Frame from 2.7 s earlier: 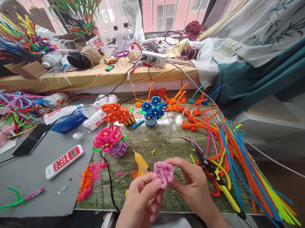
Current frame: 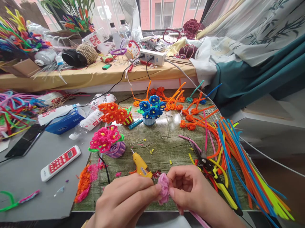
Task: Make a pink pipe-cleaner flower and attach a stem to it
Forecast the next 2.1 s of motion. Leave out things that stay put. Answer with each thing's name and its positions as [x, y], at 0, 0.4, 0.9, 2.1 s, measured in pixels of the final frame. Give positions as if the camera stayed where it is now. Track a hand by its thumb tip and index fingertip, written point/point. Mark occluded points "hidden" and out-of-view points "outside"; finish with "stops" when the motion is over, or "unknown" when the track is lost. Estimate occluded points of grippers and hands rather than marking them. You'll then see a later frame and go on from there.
pink pipe-cleaner flower: [163, 188] [163, 176] [161, 174] [163, 170]
left hand: [156, 198]/[161, 192] [156, 185]/[159, 191] [158, 183]/[156, 191] [157, 179]/[158, 186]
right hand: [161, 197]/[166, 195] [165, 183]/[164, 185] [165, 185]/[160, 184] [165, 184]/[165, 184]

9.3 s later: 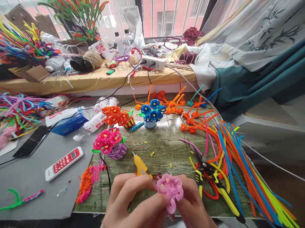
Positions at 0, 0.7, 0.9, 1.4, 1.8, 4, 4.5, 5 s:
pink pipe-cleaner flower: [170, 190] [164, 191] [164, 193] [164, 194] [163, 191] [165, 184] [160, 171] [161, 165]
left hand: [156, 194]/[170, 199] [164, 194]/[160, 202] [163, 196]/[158, 205] [165, 191]/[161, 206] [163, 190]/[158, 203] [157, 196]/[156, 196] [150, 182]/[159, 180] [150, 176]/[156, 174]
right hand: [170, 197]/[160, 206] [168, 192]/[165, 191] [163, 197]/[162, 199] [165, 200]/[167, 201] [165, 194]/[165, 197] [164, 196]/[159, 194] [162, 177]/[159, 183] [165, 169]/[157, 174]

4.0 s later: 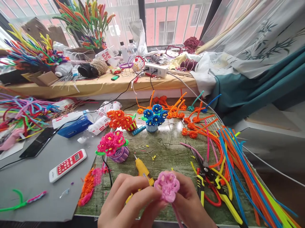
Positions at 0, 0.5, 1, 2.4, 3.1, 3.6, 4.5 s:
pink pipe-cleaner flower: [167, 186] [163, 173] [164, 168] [165, 173] [163, 165] [163, 164] [161, 154]
left hand: [160, 196]/[159, 196] [153, 183]/[161, 182] [153, 178]/[159, 176] [156, 179]/[161, 181] [160, 168]/[159, 174] [156, 170]/[161, 172] [158, 162]/[158, 163]
right hand: [167, 197]/[162, 195] [164, 179]/[161, 185] [167, 171]/[160, 176] [167, 178]/[166, 185] [163, 167]/[165, 180] [164, 169]/[168, 182] [157, 154]/[160, 162]

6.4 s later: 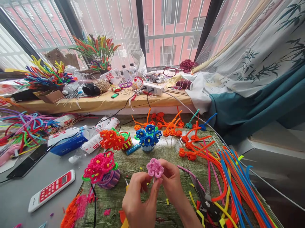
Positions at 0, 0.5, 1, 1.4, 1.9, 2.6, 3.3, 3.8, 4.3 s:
pink pipe-cleaner flower: [155, 168] [156, 168] [158, 168] [156, 169] [152, 173] [149, 172] [152, 166] [154, 161] [152, 159]
left hand: [155, 177]/[153, 182] [156, 175]/[153, 177] [157, 177]/[155, 176] [157, 177]/[156, 176] [151, 179]/[152, 186] [147, 181]/[148, 179] [144, 173]/[143, 166] [155, 161]/[155, 158] [149, 161]/[153, 163]
right hand: [155, 172]/[153, 172] [154, 174]/[151, 172] [154, 173]/[154, 170] [155, 171]/[155, 168] [154, 177]/[151, 174] [152, 174]/[150, 178] [152, 166]/[151, 167] [151, 162]/[151, 162] [157, 159]/[155, 167]

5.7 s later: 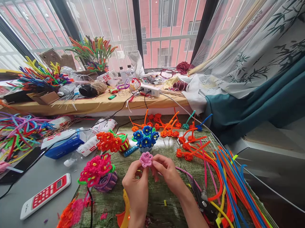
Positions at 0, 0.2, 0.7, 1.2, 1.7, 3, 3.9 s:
pink pipe-cleaner flower: [146, 160] [147, 159] [153, 162] [154, 171] [152, 195] [157, 175] [159, 176]
left hand: [148, 163]/[149, 162] [148, 165]/[149, 167] [149, 168]/[156, 167] [151, 174]/[154, 167] [148, 198]/[149, 191] [151, 174]/[150, 181] [154, 177]/[155, 182]
right hand: [152, 161]/[150, 167] [150, 166]/[149, 157] [146, 170]/[148, 168] [149, 171]/[150, 178] [150, 189]/[152, 201] [155, 173]/[153, 182] [154, 176]/[158, 186]

